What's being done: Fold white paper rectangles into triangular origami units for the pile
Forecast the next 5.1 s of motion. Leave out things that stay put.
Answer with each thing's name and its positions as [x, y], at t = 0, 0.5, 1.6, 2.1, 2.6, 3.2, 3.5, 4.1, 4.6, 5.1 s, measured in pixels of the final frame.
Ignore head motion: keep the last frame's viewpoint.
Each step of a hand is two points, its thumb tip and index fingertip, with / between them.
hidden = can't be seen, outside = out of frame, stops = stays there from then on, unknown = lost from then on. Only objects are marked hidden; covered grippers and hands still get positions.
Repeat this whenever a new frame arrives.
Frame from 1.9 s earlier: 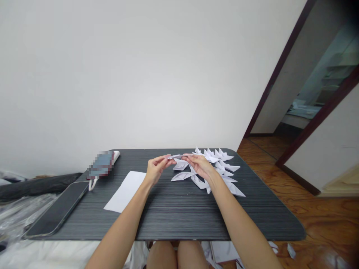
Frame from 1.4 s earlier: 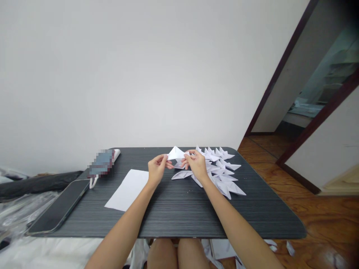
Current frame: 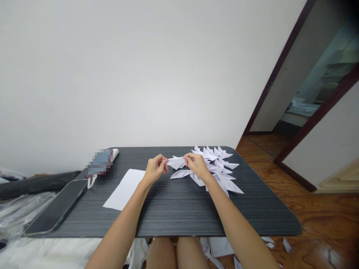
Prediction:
left hand: [169, 161]/[168, 164] [176, 167]/[177, 158] [173, 164]/[174, 157] [168, 158]/[171, 155] [175, 161]/[171, 154] [180, 168]/[180, 161] [177, 164]/[177, 161] [173, 161]/[176, 162] [176, 162]/[174, 156] [177, 166]/[179, 158]
right hand: [185, 157]/[183, 163] [176, 160]/[179, 146] [177, 160]/[173, 158] [180, 160]/[172, 153] [179, 162]/[172, 151] [180, 158]/[179, 158] [179, 161]/[177, 162] [177, 162]/[177, 168] [178, 161]/[179, 162] [180, 160]/[178, 155]

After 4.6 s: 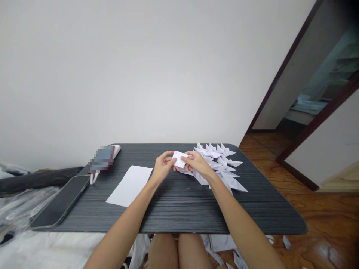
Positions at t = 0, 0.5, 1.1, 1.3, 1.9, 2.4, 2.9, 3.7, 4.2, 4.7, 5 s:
left hand: [179, 159]/[177, 153] [180, 163]/[182, 155] [176, 158]/[178, 158] [175, 157]/[177, 157] [174, 156]/[174, 156] [177, 159]/[176, 152] [177, 160]/[181, 157] [176, 159]/[179, 157] [173, 159]/[177, 161] [177, 162]/[180, 156] [179, 163]/[182, 159]

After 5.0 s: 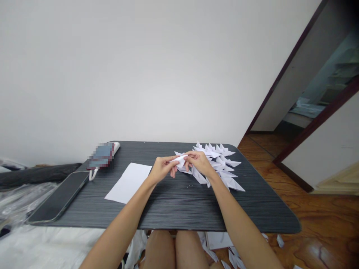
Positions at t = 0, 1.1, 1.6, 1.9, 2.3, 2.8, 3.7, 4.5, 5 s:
left hand: [179, 162]/[182, 157] [179, 162]/[184, 161] [179, 162]/[183, 159] [179, 162]/[181, 156] [177, 161]/[178, 155] [173, 156]/[171, 156] [183, 164]/[182, 172] [176, 161]/[179, 157] [172, 157]/[175, 154]
right hand: [184, 157]/[180, 159] [183, 154]/[183, 160] [180, 158]/[180, 153] [179, 158]/[175, 152] [179, 159]/[173, 152] [179, 158]/[173, 155] [180, 156]/[179, 160] [177, 159]/[174, 160] [177, 157]/[174, 156]

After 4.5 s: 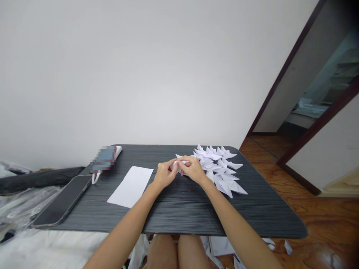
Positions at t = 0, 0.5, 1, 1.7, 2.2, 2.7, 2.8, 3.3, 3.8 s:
right hand: [178, 162]/[175, 163] [178, 160]/[176, 159] [185, 156]/[182, 158] [182, 164]/[175, 160] [182, 163]/[180, 163] [186, 165]/[185, 164] stops

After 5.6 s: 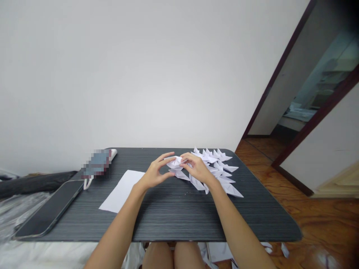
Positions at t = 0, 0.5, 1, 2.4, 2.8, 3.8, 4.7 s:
white folded paper boat: [176, 163] [175, 161] [173, 163] [175, 162] [174, 162] [175, 163] [171, 171]
left hand: [174, 172]/[178, 160] [171, 166]/[175, 159] [171, 167]/[177, 161] [172, 168]/[175, 165] [172, 168]/[176, 165] [171, 165]/[172, 166] [175, 170]/[175, 165]
right hand: [181, 165]/[181, 165] [180, 165]/[177, 164] [180, 166]/[177, 167] [179, 166]/[176, 168] [178, 166]/[177, 168] [180, 166]/[177, 168] [177, 170]/[176, 173]

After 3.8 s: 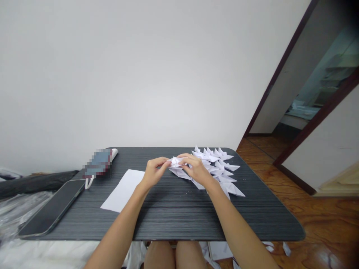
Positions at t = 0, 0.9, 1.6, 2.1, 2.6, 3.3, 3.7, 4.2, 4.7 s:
white folded paper boat: [176, 162] [171, 171] [173, 168] [175, 163] [176, 164] [175, 168] [176, 166] [176, 166] [175, 178]
left hand: [172, 164]/[173, 165] [175, 169]/[176, 164] [177, 170]/[179, 164] [175, 166]/[177, 159] [172, 162]/[173, 156] [175, 166]/[174, 175] [176, 171]/[172, 175] [170, 164]/[172, 169] [159, 178]/[163, 168]
right hand: [181, 165]/[178, 167] [178, 170]/[176, 172] [179, 165]/[180, 167] [178, 166]/[180, 168] [179, 163]/[179, 164] [177, 164]/[177, 170] [182, 160]/[182, 170] [182, 162]/[181, 170] [187, 181]/[180, 183]

